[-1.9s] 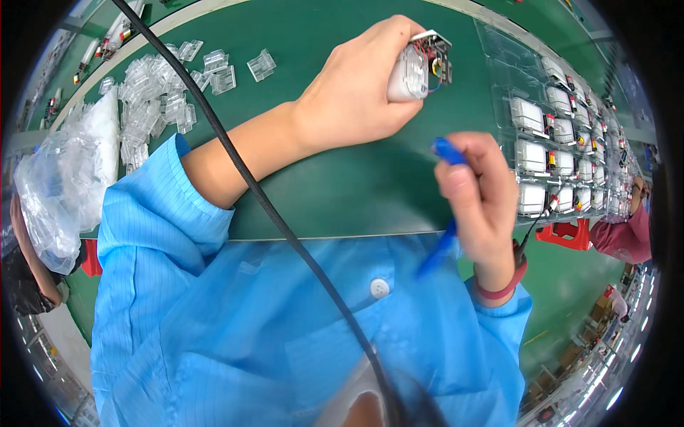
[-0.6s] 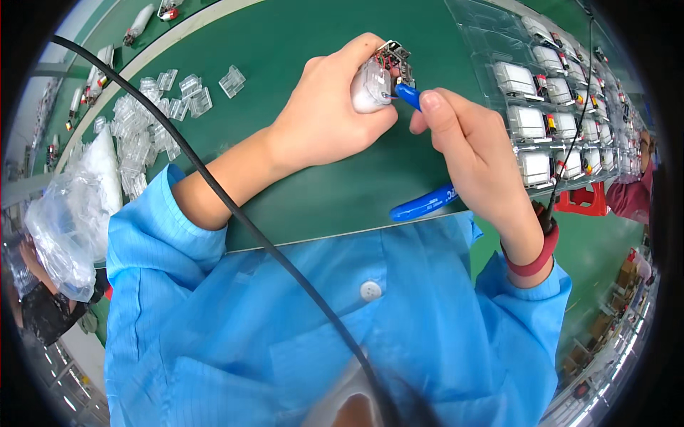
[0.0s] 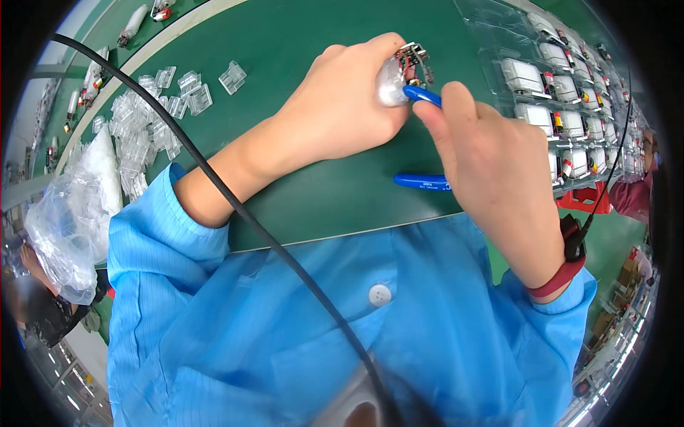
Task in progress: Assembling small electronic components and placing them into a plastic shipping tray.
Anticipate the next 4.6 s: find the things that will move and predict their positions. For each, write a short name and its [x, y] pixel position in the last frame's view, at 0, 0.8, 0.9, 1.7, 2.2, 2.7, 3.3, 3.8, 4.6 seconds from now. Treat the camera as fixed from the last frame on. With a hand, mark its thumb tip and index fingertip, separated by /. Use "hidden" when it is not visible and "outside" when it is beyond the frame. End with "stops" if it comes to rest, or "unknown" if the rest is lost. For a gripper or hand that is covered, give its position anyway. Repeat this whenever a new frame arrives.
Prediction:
white battery module with circuit board: [400, 77] [381, 62] [381, 54] [362, 43] [354, 44] [342, 32] outside hidden hidden
blue-handled cutting pliers: [433, 144] [419, 138] [413, 121] [409, 115] [418, 92] [413, 105] [425, 135] stops
white battery module with circuit board: [525, 77] [525, 77] [525, 77] [525, 77] [525, 77] [525, 77] [525, 77] [534, 77] [400, 52]
left hand: [403, 99]/[403, 68] [393, 93]/[397, 66] [396, 86]/[394, 64] [381, 81]/[390, 62] [382, 70]/[385, 54] [374, 48]/[384, 24] outside outside [410, 76]/[417, 39]
right hand: [424, 114]/[462, 125] [413, 92]/[441, 116] [406, 89]/[443, 109] [401, 50]/[420, 86] [416, 31]/[423, 71] [412, 62]/[414, 102] [551, 82]/[557, 76] [561, 74]/[563, 69] [459, 86]/[466, 79]

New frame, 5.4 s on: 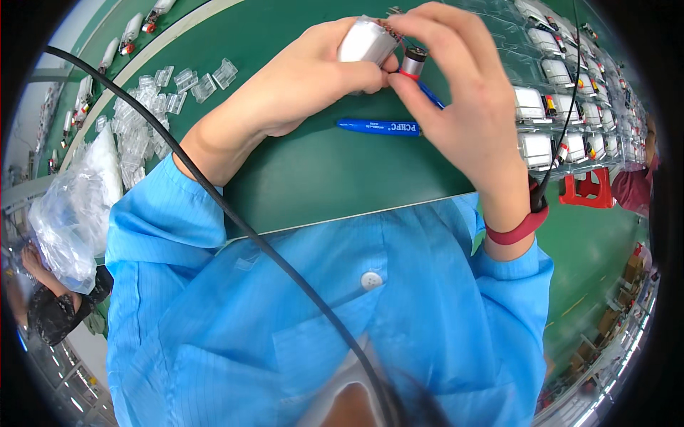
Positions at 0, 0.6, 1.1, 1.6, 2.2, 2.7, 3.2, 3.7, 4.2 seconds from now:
white battery module with circuit board: [371, 45] [368, 49] [369, 59] [369, 72] [377, 75] [388, 77] [384, 89] [378, 79] [380, 70]
left hand: [386, 80]/[391, 64] [383, 82]/[408, 55] [374, 92]/[411, 57] [389, 14]/[421, 67] [404, 31]/[435, 74] [410, 140]/[428, 53] [412, 142]/[433, 72] [414, 120]/[432, 66] [411, 111]/[427, 50]
right hand: [409, 66]/[407, 18] [422, 74]/[399, 49] [455, 65]/[446, 41] [409, 50]/[404, 32] [428, 83]/[418, 70] [413, 84]/[422, 80] [430, 87]/[420, 76] [409, 92]/[401, 78] [389, 86]/[391, 79]

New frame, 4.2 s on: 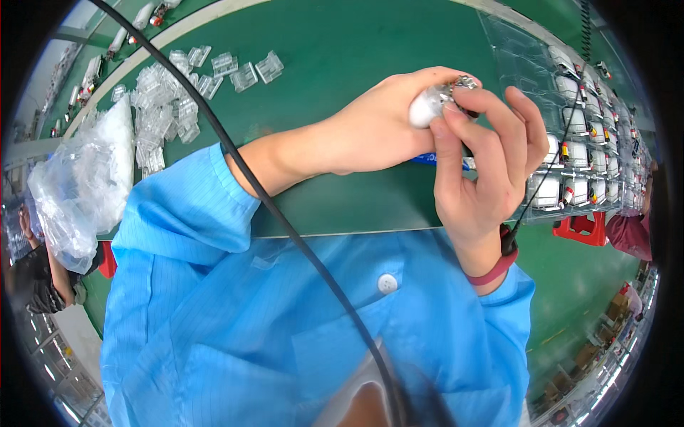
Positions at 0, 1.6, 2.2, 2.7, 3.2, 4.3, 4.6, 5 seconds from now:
blue-handled cutting pliers: [436, 159] [436, 159] [436, 159] [436, 142] [456, 167] [438, 173] [430, 129] [434, 154]
white battery module with circuit board: [436, 104] [438, 114] [436, 115] [411, 51] [421, 83] [414, 98] [416, 75] [408, 79]
left hand: [451, 144]/[473, 89] [448, 146]/[476, 96] [450, 151]/[472, 103] [420, 76]/[430, 16] [421, 107]/[442, 51] [412, 116]/[447, 85] [429, 109]/[432, 81] [418, 116]/[440, 92]
right hand: [440, 119]/[446, 116] [442, 133]/[455, 124] [456, 142]/[457, 124] [436, 111]/[446, 96] [465, 107]/[447, 128] [442, 117]/[443, 138] [434, 104]/[457, 110] [454, 92]/[443, 122]

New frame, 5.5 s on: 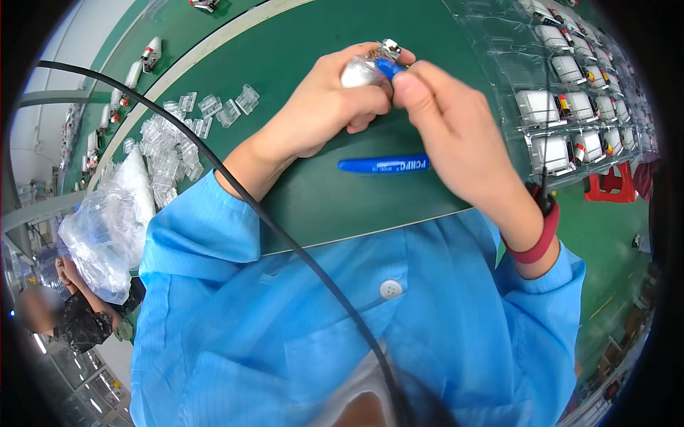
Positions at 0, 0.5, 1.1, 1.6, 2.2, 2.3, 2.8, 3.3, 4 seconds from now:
blue-handled cutting pliers: [401, 128] [393, 136] [393, 114] [416, 118] [436, 113] stops
white battery module with circuit board: [368, 68] [360, 73] [359, 63] [347, 52] outside outside hidden hidden hidden
white battery module with circuit board: [554, 37] [554, 37] [554, 37] [554, 37] [554, 37] [547, 38] [543, 6] [375, 27] [390, 71]
left hand: [387, 104]/[408, 73] [385, 107]/[399, 80] [382, 97]/[392, 73] [320, 14]/[373, 15] outside outside outside [377, 39]/[377, 10] [407, 98]/[412, 96]
right hand: [400, 83]/[406, 95] [387, 79]/[403, 94] [391, 62]/[400, 80] [419, 81]/[429, 89] [555, 48]/[562, 41] [543, 42]/[552, 33] [541, 25]/[546, 1] [460, 105]/[472, 84] [435, 106]/[428, 73]

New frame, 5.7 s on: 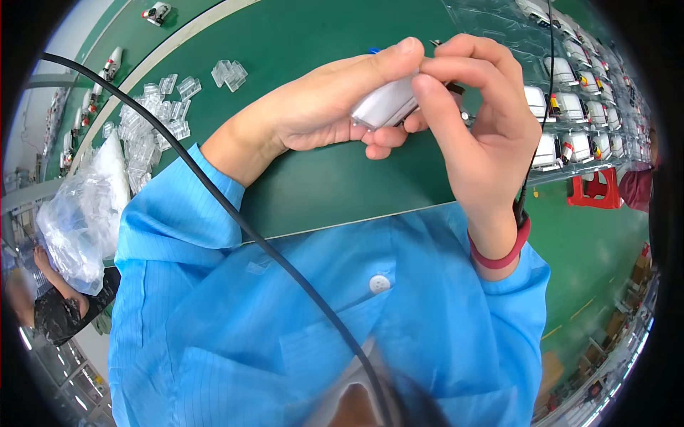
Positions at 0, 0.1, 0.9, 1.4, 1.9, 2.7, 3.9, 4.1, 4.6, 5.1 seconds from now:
white battery module with circuit board: [389, 101] [388, 114] [410, 81] [402, 85] [400, 71] [396, 64] [394, 68] [397, 72] [402, 79] [397, 77]
left hand: [407, 33]/[438, 97] [417, 45]/[439, 127] [428, 118]/[443, 66] [424, 118]/[437, 71] [420, 99]/[429, 55] [420, 93]/[422, 59] [413, 93]/[417, 50] [412, 96]/[420, 51] [413, 105]/[424, 59] [412, 104]/[423, 58]
right hand: [422, 91]/[426, 77] [425, 110]/[426, 93] [452, 110]/[453, 101] [446, 89]/[435, 77] [416, 86]/[419, 77] [401, 83]/[404, 68] [419, 85]/[415, 65] [430, 88]/[419, 72] [443, 85]/[433, 77] [435, 81]/[423, 69]

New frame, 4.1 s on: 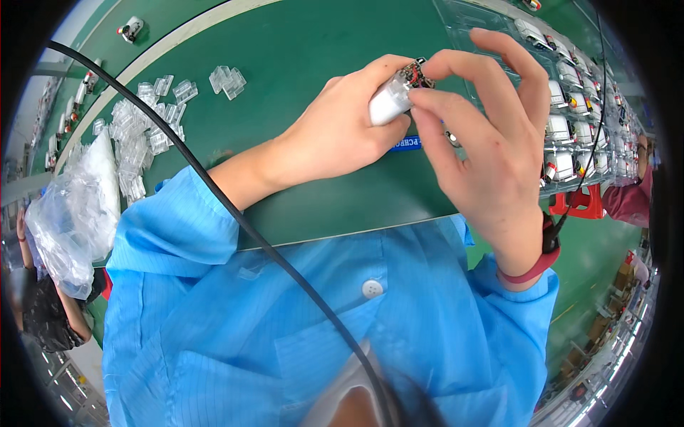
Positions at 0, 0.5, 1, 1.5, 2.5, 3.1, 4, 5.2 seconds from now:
left hand: [407, 117]/[418, 72] [408, 126]/[422, 81] [407, 125]/[421, 80] [414, 125]/[425, 82] [404, 118]/[413, 81] [412, 118]/[419, 82] [408, 117]/[417, 84] [411, 134]/[421, 104]
right hand: [429, 116]/[421, 103] [440, 113]/[433, 107] [433, 108]/[424, 97] [410, 119]/[419, 110] [399, 105]/[411, 88] [404, 108]/[412, 87] [394, 109]/[411, 86] [435, 101]/[431, 95]

